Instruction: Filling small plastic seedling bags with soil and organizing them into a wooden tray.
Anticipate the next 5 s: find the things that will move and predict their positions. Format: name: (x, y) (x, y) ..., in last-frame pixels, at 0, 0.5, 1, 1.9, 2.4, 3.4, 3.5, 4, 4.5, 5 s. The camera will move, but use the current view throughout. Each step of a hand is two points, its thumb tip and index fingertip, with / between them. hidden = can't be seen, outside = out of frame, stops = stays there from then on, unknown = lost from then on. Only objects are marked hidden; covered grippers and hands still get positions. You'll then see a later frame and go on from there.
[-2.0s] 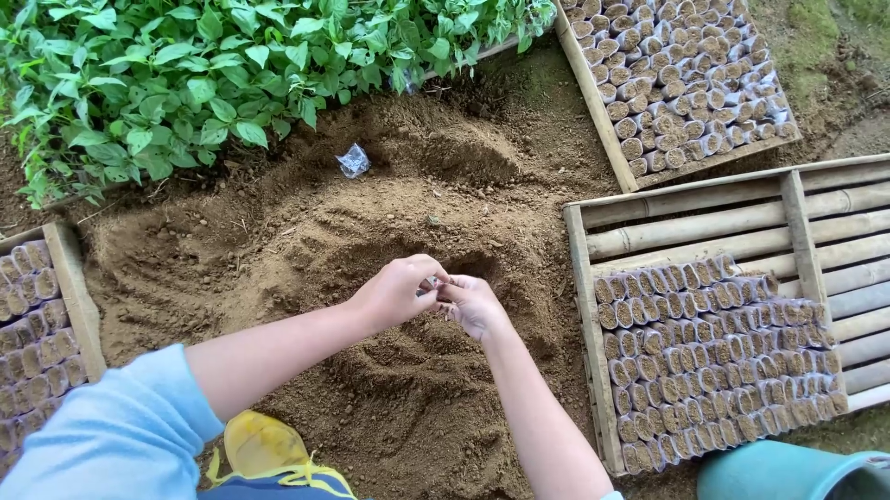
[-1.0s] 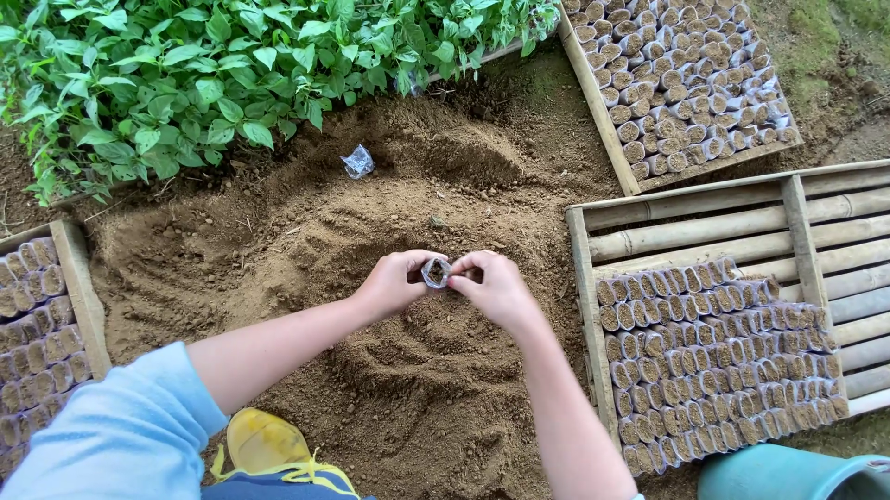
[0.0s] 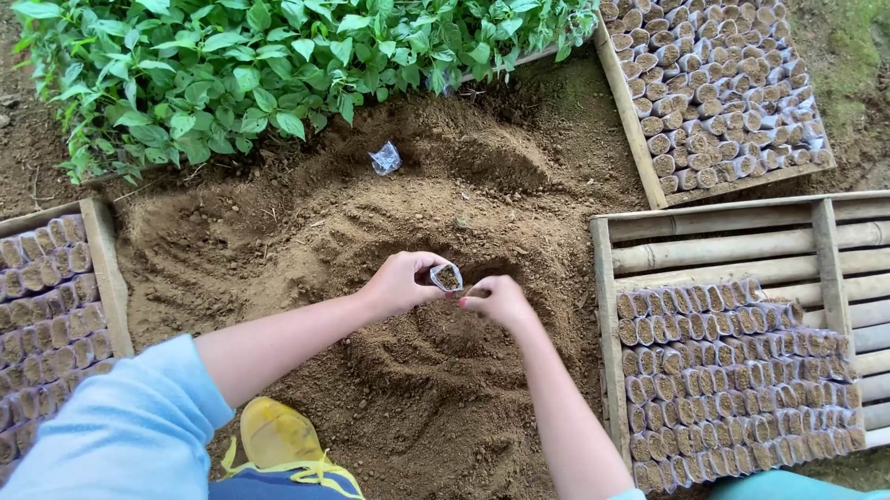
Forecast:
left hand: (450, 295)/(455, 268) (453, 297)/(466, 273) (462, 302)/(468, 270) (463, 303)/(472, 266) (464, 296)/(470, 256) (454, 292)/(455, 263) (451, 292)/(455, 264) (455, 296)/(459, 266) (454, 294)/(460, 260) (459, 294)/(465, 262)
right hand: (463, 305)/(467, 300) (481, 300)/(455, 286) (479, 289)/(475, 263) (472, 291)/(476, 267) (457, 278)/(472, 255) (469, 300)/(465, 284) (466, 287)/(464, 282) (479, 289)/(468, 273) (492, 289)/(485, 270) (431, 314)/(439, 301)

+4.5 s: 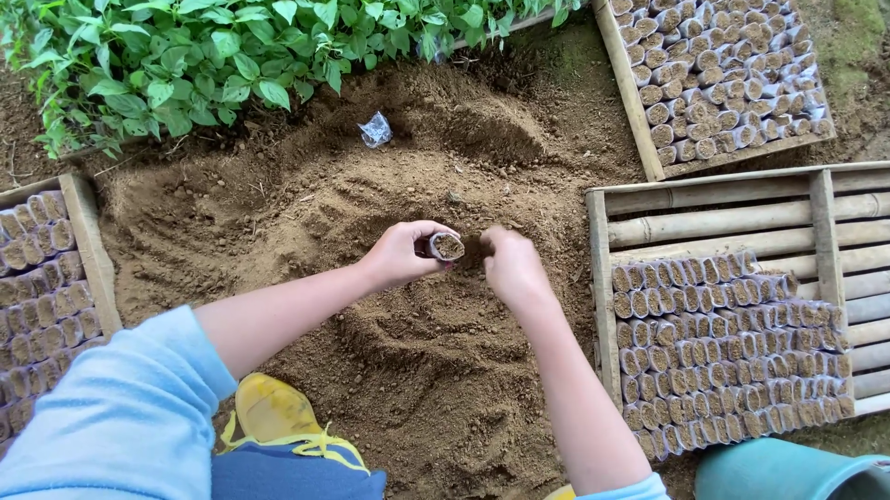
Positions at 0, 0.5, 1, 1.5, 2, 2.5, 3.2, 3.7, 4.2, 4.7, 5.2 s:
small plastic seedling bag: (445, 246) (450, 250) (444, 246) (449, 250) (452, 253) (453, 257) (469, 253) (475, 244) (478, 252) (493, 250) (510, 254)
left hand: (449, 268)/(455, 234) (454, 268)/(460, 236) (449, 264)/(452, 234) (455, 270)/(460, 243) (460, 275)/(464, 242) (462, 279)/(466, 247) (479, 284)/(485, 244) (486, 271)/(494, 234) (489, 277)/(495, 241) (506, 273)/(512, 238) (509, 265)/(525, 235)
right hand: (487, 264)/(480, 244) (426, 291)/(435, 278) (459, 264)/(463, 260) (470, 258)/(447, 243) (451, 256)/(448, 237) (456, 253)/(467, 205) (463, 254)/(464, 227) (469, 252)/(470, 219) (474, 243)/(468, 224) (489, 245)/(484, 218) (504, 245)/(493, 219)

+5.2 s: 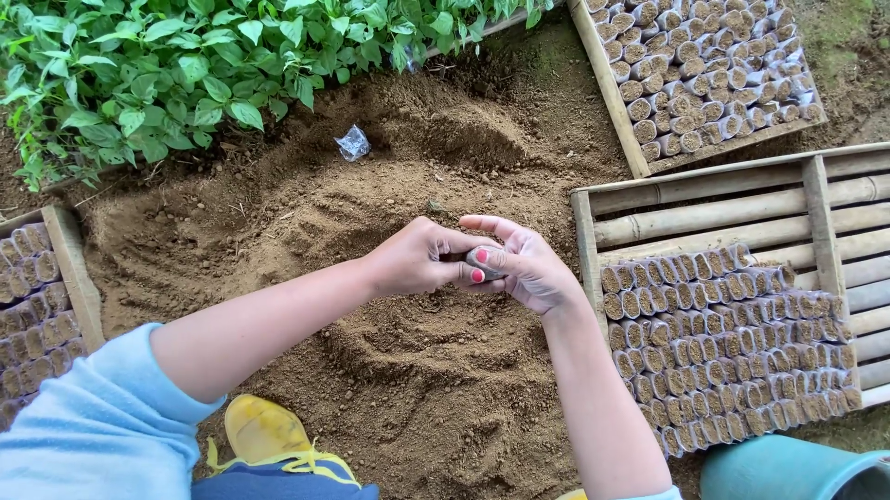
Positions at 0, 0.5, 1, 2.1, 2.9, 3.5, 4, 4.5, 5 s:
small plastic seedling bag: (485, 262) (473, 260) (469, 250) (469, 265) (488, 264) (603, 310) (649, 312) (757, 246) (765, 275)
left hand: (483, 274)/(498, 244) (497, 284)/(501, 251) (484, 273)/(488, 239) (484, 289)/(491, 257) (507, 294)/(514, 252) (594, 335)/(648, 268) (612, 237)/(598, 198) (614, 234)/(603, 200) (610, 243)/(602, 211)
right hand: (479, 254)/(470, 227) (476, 253)/(466, 225) (480, 229)/(471, 218) (464, 263)/(461, 235) (483, 256)/(481, 230) (595, 311)/(596, 283) (627, 322)/(627, 296) (736, 247)/(754, 235) (714, 273)/(710, 259)

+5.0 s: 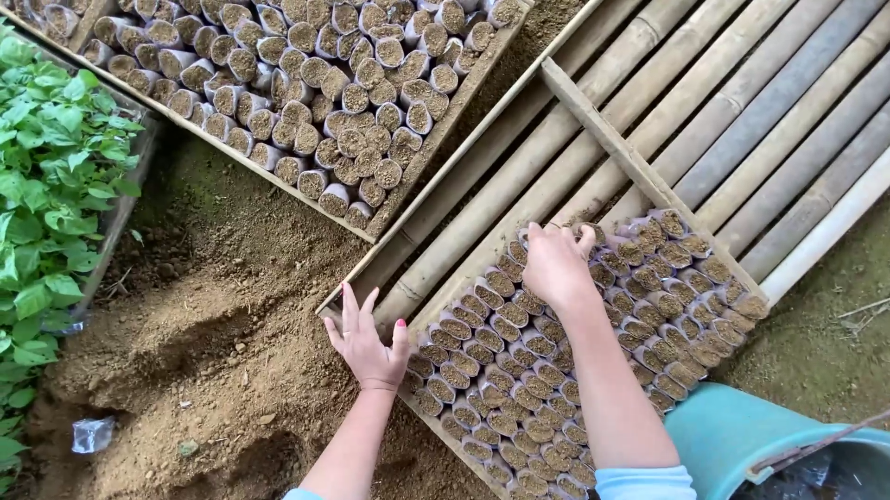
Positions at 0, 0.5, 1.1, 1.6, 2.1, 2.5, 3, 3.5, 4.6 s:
left hand: (404, 323)/(378, 292) (400, 321)/(378, 292) (396, 312)/(375, 283) outside outside outside outside outside outside
right hand: (538, 261)/(531, 241) (562, 253)/(538, 226) (449, 335)/(443, 333) outside (676, 437)/(664, 435) outside outside (334, 439)/(335, 429) outside/(209, 498)

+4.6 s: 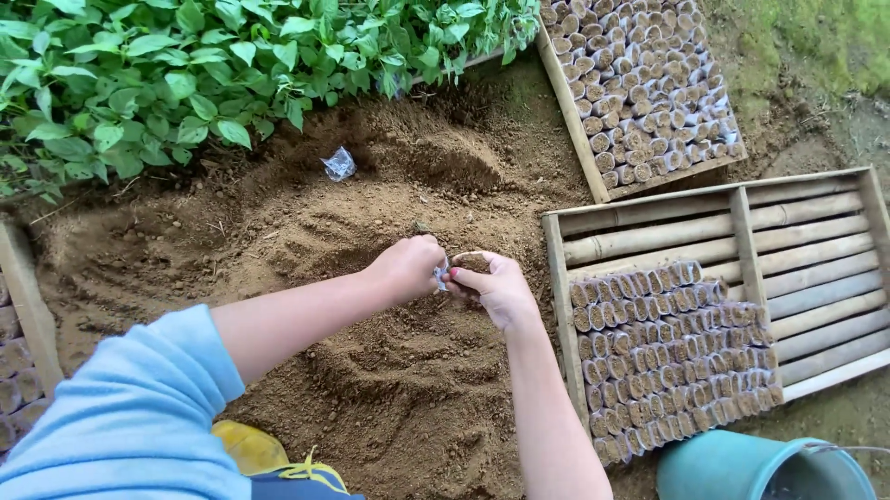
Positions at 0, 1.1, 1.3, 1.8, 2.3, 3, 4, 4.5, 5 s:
small plastic seedling bag: (441, 275) (452, 280) (449, 283) (443, 293) (447, 292) (448, 289) (450, 283) stops
left hand: (432, 280)/(436, 274) (443, 296)/(446, 283) (438, 295)/(452, 275) (436, 302)/(449, 283) (439, 304)/(453, 289) (445, 308)/(454, 291) (444, 297)/(457, 275) (440, 301)/(467, 265) (447, 294)/(463, 269)
right hand: (447, 270)/(453, 259) (471, 277)/(469, 245) (513, 287)/(508, 278) (444, 315)/(447, 323) (507, 240)/(497, 276) (489, 247)/(475, 274) (467, 286)/(468, 263) (453, 290)/(454, 262) (465, 300)/(453, 264)

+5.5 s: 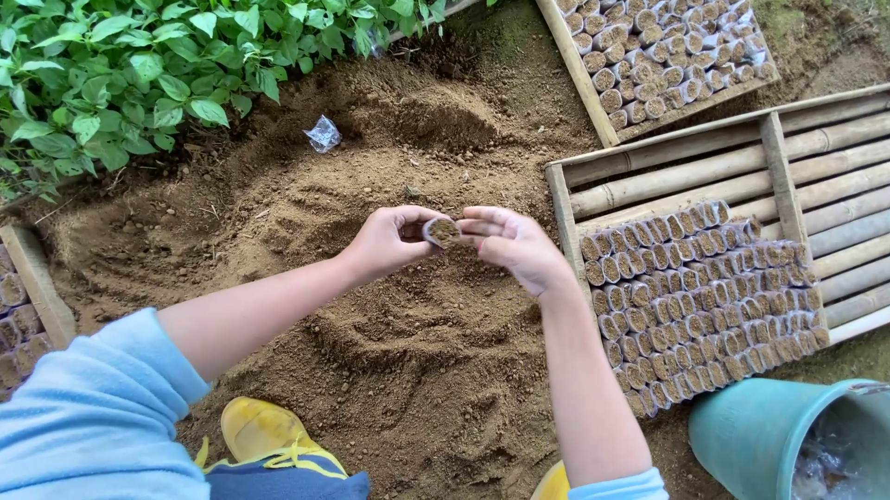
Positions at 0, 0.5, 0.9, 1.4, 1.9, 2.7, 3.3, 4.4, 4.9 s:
small plastic seedling bag: (441, 232) (442, 246) (446, 251) (433, 247) stops
left hand: (434, 253)/(442, 221) (440, 266)/(446, 233) (444, 271)/(450, 239) (431, 266)/(439, 235) (436, 274)/(440, 242) (441, 272)/(443, 232) (437, 268)/(440, 229) (440, 266)/(441, 231) (446, 283)/(450, 234)
right hand: (483, 257)/(465, 215) (492, 289)/(504, 285) (449, 281)/(449, 283) (468, 252)/(462, 260) (478, 206)/(467, 200) (435, 245)/(453, 211) (432, 268)/(446, 210) (431, 241)/(448, 219) (431, 249)/(434, 232)

